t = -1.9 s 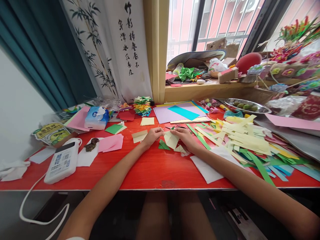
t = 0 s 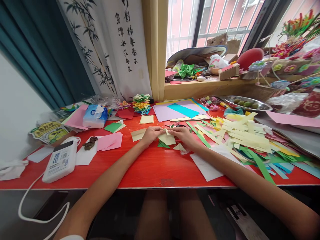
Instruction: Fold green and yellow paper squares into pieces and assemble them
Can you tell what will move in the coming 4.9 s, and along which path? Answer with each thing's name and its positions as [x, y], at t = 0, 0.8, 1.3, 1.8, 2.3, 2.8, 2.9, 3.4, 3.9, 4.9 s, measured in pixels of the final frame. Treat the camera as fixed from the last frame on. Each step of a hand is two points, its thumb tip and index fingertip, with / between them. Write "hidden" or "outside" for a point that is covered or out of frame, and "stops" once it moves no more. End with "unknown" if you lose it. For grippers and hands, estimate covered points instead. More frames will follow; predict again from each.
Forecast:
pale yellow paper square: [167, 138] [168, 137] [168, 138] [168, 139] [168, 140] [167, 137] [168, 137] [169, 138] [171, 134] [168, 126]
right hand: [170, 131]/[166, 132] [170, 131]/[166, 130] [170, 132]/[166, 134] [169, 132]/[168, 136] [169, 134]/[168, 137] [169, 132]/[169, 137] [169, 132]/[169, 137] [170, 132]/[169, 137] [174, 128]/[173, 132] [173, 126]/[170, 128]

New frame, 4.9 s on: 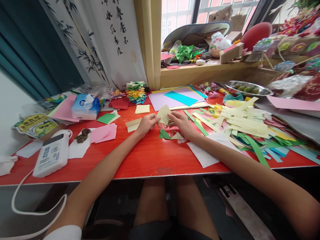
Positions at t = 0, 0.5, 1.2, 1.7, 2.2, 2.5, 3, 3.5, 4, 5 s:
pale yellow paper square: [164, 115] [164, 119] [165, 120] [166, 122] [166, 123] [166, 124] [165, 126] [165, 126] [162, 119] [164, 119]
left hand: [162, 118]/[160, 121] [162, 119]/[161, 120] [162, 119]/[162, 117] [160, 119]/[164, 116] [161, 119]/[164, 118] [163, 119]/[164, 119] [164, 121]/[165, 121] [164, 120]/[164, 122] [158, 115]/[159, 117] [162, 118]/[163, 116]

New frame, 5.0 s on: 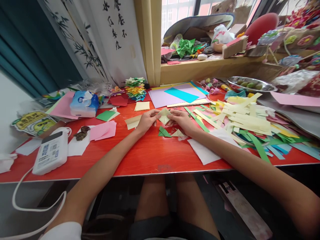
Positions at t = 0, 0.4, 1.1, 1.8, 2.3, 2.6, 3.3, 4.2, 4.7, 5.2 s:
left hand: [162, 115]/[164, 113] [160, 115]/[164, 114] [158, 115]/[157, 116] [160, 111]/[164, 116] [162, 115]/[165, 112] [162, 114]/[164, 118] [162, 116]/[161, 122] [161, 116]/[162, 120] [161, 116]/[163, 113] [162, 116]/[163, 112]
right hand: [168, 116]/[166, 115] [171, 115]/[168, 114] [169, 115]/[165, 113] [169, 114]/[166, 115] [165, 118]/[161, 110] [167, 115]/[166, 114] [166, 116]/[166, 120] [165, 117]/[166, 123] [168, 115]/[168, 114] [169, 114]/[168, 112]

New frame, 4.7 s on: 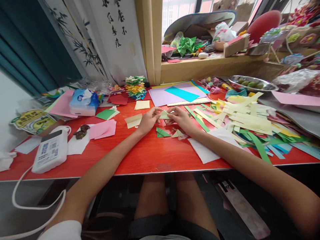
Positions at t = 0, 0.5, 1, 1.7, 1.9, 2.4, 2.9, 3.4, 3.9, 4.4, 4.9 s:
right hand: [168, 114]/[169, 113] [170, 113]/[168, 111] [170, 113]/[167, 113] [169, 115]/[167, 115] [168, 116]/[167, 116] [168, 115]/[166, 114] [168, 115]/[167, 116] [167, 116]/[167, 116] [166, 116]/[167, 118] [166, 116]/[167, 119] [167, 116]/[169, 120]

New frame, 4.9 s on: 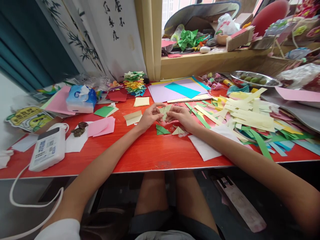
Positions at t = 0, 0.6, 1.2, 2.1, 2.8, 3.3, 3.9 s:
left hand: [165, 115]/[167, 106] [166, 115]/[169, 106] [167, 116]/[171, 108] [164, 110]/[163, 114] [162, 110]/[164, 116] [163, 109]/[163, 113] [166, 115]/[161, 121]
right hand: [167, 113]/[169, 117] [168, 111]/[166, 115] [169, 111]/[166, 116] [165, 115]/[169, 122] [166, 113]/[168, 121] [168, 111]/[168, 118] [164, 120]/[167, 125]

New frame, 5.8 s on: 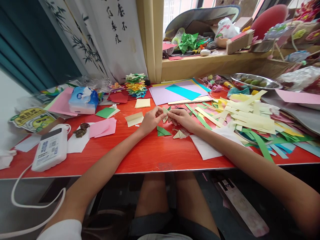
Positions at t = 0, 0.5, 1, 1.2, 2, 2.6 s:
left hand: [167, 115]/[165, 114] [166, 113]/[164, 118] [166, 114]/[165, 119] [166, 115]/[164, 120] [161, 111]/[163, 107] [151, 105]/[158, 104]
right hand: [168, 113]/[169, 121] [168, 113]/[170, 121] [167, 116]/[171, 123] [166, 120]/[169, 125] [170, 110]/[170, 117] [189, 93]/[181, 106]

